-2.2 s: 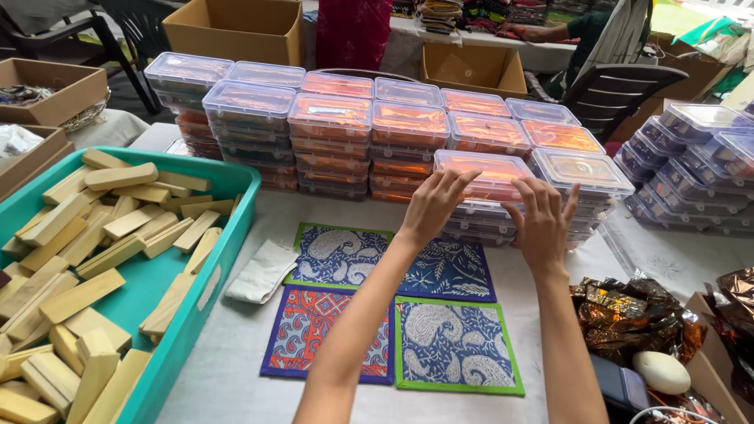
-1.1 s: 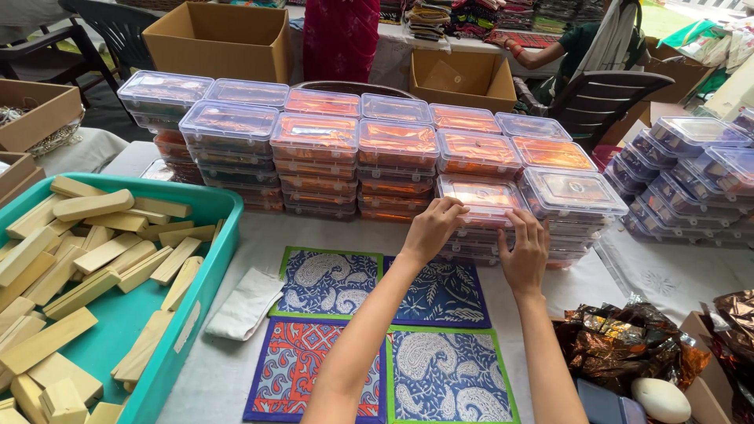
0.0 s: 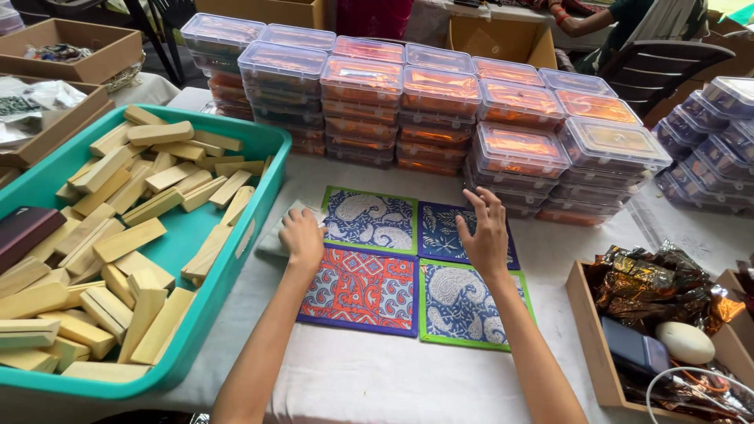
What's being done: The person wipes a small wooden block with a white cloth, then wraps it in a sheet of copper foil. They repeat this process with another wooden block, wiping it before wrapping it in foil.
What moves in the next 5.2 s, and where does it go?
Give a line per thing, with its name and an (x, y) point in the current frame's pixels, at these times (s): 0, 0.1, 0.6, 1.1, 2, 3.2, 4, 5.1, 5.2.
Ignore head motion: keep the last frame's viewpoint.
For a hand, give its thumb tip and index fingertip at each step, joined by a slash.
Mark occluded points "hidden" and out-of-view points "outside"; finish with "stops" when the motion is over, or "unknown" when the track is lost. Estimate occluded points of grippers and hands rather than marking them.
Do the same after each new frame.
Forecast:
white cloth: (283, 232) (283, 235) (448, 252) (437, 270) (415, 268) (442, 275) (428, 271) (435, 259) (437, 261)
left hand: (323, 229)/(308, 218) (312, 229)/(305, 223) (437, 226)/(437, 221) (416, 252)/(408, 231) (399, 261)/(384, 226) (439, 277)/(435, 242) (436, 291)/(425, 251) (456, 296)/(453, 254) (457, 295)/(454, 253)
right hand: (458, 218)/(467, 191) (454, 225)/(462, 199) (467, 239)/(468, 217) (453, 252)/(464, 233) (428, 276)/(438, 254) (468, 247)/(462, 238) (428, 252)/(437, 227) (467, 385)/(448, 370) (469, 402)/(451, 387)

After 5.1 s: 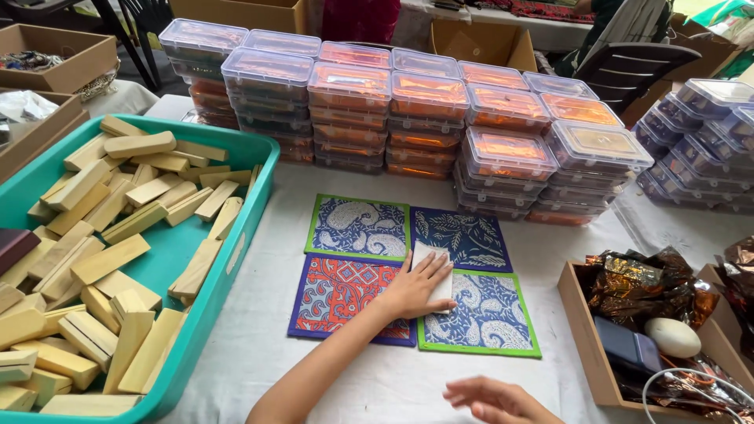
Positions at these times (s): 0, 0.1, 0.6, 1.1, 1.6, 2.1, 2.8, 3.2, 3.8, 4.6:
white cloth: (434, 271) (435, 272) (436, 271) (434, 274) (439, 254) (447, 239) (439, 246) stops
small wooden block: (217, 199) (217, 199) (217, 199) (217, 199) (217, 199) (217, 199) (217, 199) (217, 199) (217, 199) (194, 228)
left hand: (455, 307)/(450, 263) (456, 306)/(451, 263) (457, 306)/(451, 261) (452, 324)/(441, 291) (438, 261)/(432, 253) (446, 203)/(438, 184) (192, 200)/(167, 191) (223, 207)/(191, 188) (213, 222)/(184, 222) (202, 243)/(170, 214)
right hand: (473, 402)/(451, 386) (474, 419)/(455, 402) unknown

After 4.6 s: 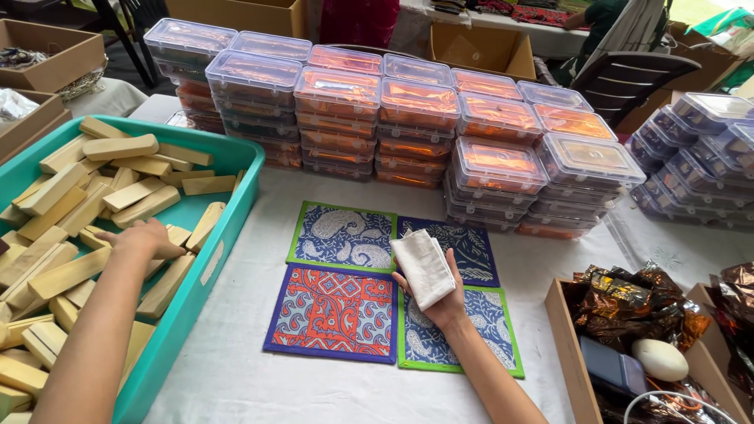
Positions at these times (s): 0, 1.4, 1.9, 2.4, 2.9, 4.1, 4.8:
white cloth: (423, 269) (436, 281) (461, 280) (472, 281) (493, 274) (493, 273) (456, 298)
small wooden block: hidden (369, 257) (429, 276) (445, 267) (482, 301) (490, 306) (445, 278)
small wooden block: (172, 239) (376, 261) (420, 277) (430, 268) (406, 279) stops
left hand: (181, 254)/(149, 223) (368, 281)/(367, 241) (432, 294)/(424, 269) (452, 285)/(434, 260) (471, 339)/(469, 308) (468, 328)/(475, 314) (453, 313)/(425, 249)
right hand: (452, 249)/(414, 241) (470, 264)/(432, 254) (490, 268)/(461, 257) (496, 267)/(468, 255) (514, 266)/(485, 261) (531, 269)/(497, 263) (469, 268)/(448, 269)

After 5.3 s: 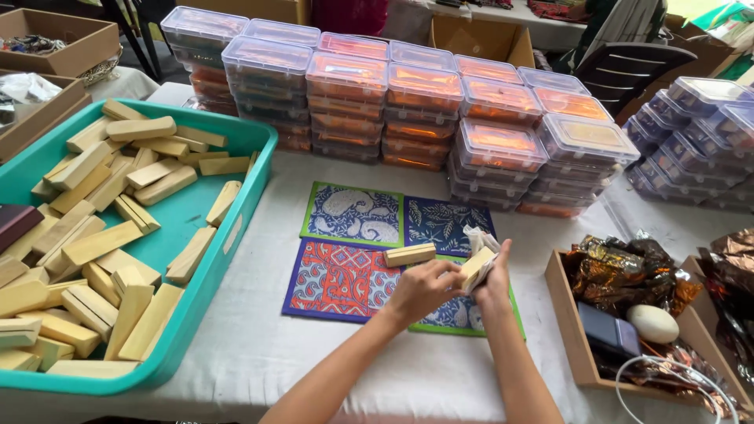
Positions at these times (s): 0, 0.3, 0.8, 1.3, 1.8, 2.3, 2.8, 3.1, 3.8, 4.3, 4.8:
white cloth: (481, 245) (450, 250) (440, 230) (440, 260) (435, 267) (438, 264) (455, 249) (464, 248) (450, 268) (468, 250) (472, 244)
small wooden block: (476, 269) (456, 234) (455, 225) (436, 237) (430, 247) (437, 252) (438, 247) (458, 250) (453, 239) (448, 252) (467, 272)
left hand: (465, 291)/(460, 278) (449, 266)/(446, 251) (452, 258)/(447, 241) (430, 227)/(426, 221) (424, 241)/(418, 231) (431, 252)/(431, 234) (425, 245)/(421, 231) (445, 263)/(439, 248) (444, 268)/(444, 256) (438, 254)/(433, 232) (467, 304)/(455, 252)
right hand: (512, 239)/(483, 235) (471, 238)/(461, 232) (454, 240)/(463, 226) (447, 241)/(445, 230) (447, 244)/(434, 248) (457, 239)/(447, 243) (481, 237)/(454, 229) (478, 233)/(469, 222) (463, 238)/(455, 224) (462, 237)/(454, 234) (491, 236)/(473, 231)

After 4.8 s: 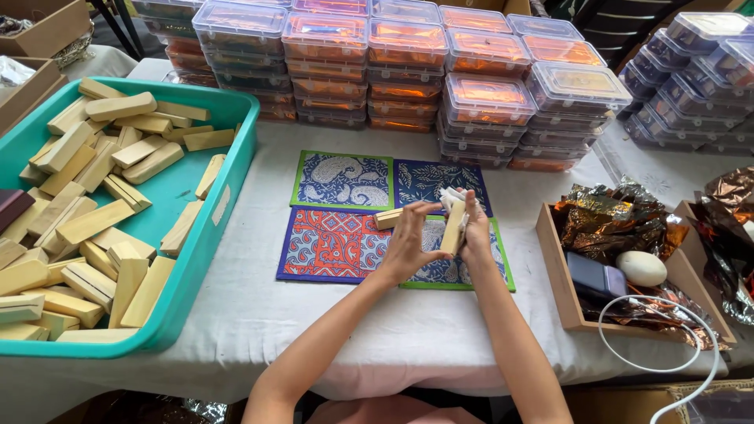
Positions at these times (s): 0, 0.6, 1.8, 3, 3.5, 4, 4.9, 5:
white cloth: (457, 203) (451, 208) (437, 220) (467, 192) (464, 193) (439, 227) (442, 210) (455, 207)
small wooden block: (452, 228) (417, 203) (388, 196) (391, 222) stops
small wooden block: (390, 218) (390, 218) (390, 218) (406, 203) (454, 222) (425, 197) (430, 211) (447, 210)
left hand: (452, 260)/(439, 209) (425, 218)/(414, 182) (418, 216)/(391, 166) (407, 217)/(393, 180) (454, 255)/(447, 207) (435, 229)/(406, 176) (430, 223)/(413, 210) (439, 233)/(427, 217)
right hand: (475, 192)/(458, 190) (439, 200)/(435, 200) (425, 209)/(422, 194) (461, 194)/(466, 183) (472, 189)/(478, 174) (440, 198)/(432, 188) (456, 194)/(439, 191) (468, 191)/(453, 187)

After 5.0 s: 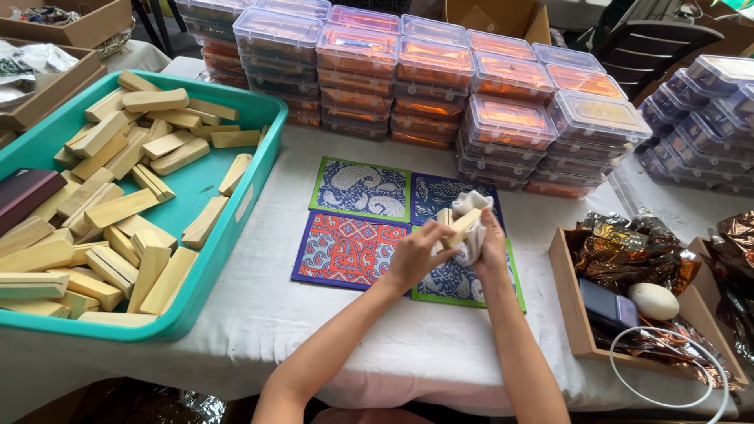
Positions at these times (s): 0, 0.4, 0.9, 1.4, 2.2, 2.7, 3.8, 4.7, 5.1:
white cloth: (471, 224) (462, 228) (454, 238) (486, 227) (448, 243) (469, 229) (488, 226) (470, 224) (451, 240)
small wooden block: (444, 219) (444, 219) (444, 219) (444, 219) (444, 219) (444, 219) (450, 228) (464, 234) (442, 215)
small wooden block: (463, 226) (457, 223) (434, 217) (473, 246) (439, 209) (447, 226) (413, 227) (413, 227) hidden
left hand: (456, 248)/(445, 231) (460, 260)/(459, 220) (443, 235)/(420, 186) (460, 254)/(463, 234) (442, 239)/(419, 185) (441, 237)/(435, 223) (451, 246)/(446, 229) (467, 265)/(466, 224) (449, 246)/(432, 195)
right hand: (486, 209)/(470, 204) (477, 211)/(458, 206) (458, 217)/(445, 212) (497, 208)/(484, 210) (455, 215)/(445, 206) (479, 210)/(466, 213) (514, 216)/(498, 210) (487, 215)/(474, 213) (457, 219)/(451, 209)

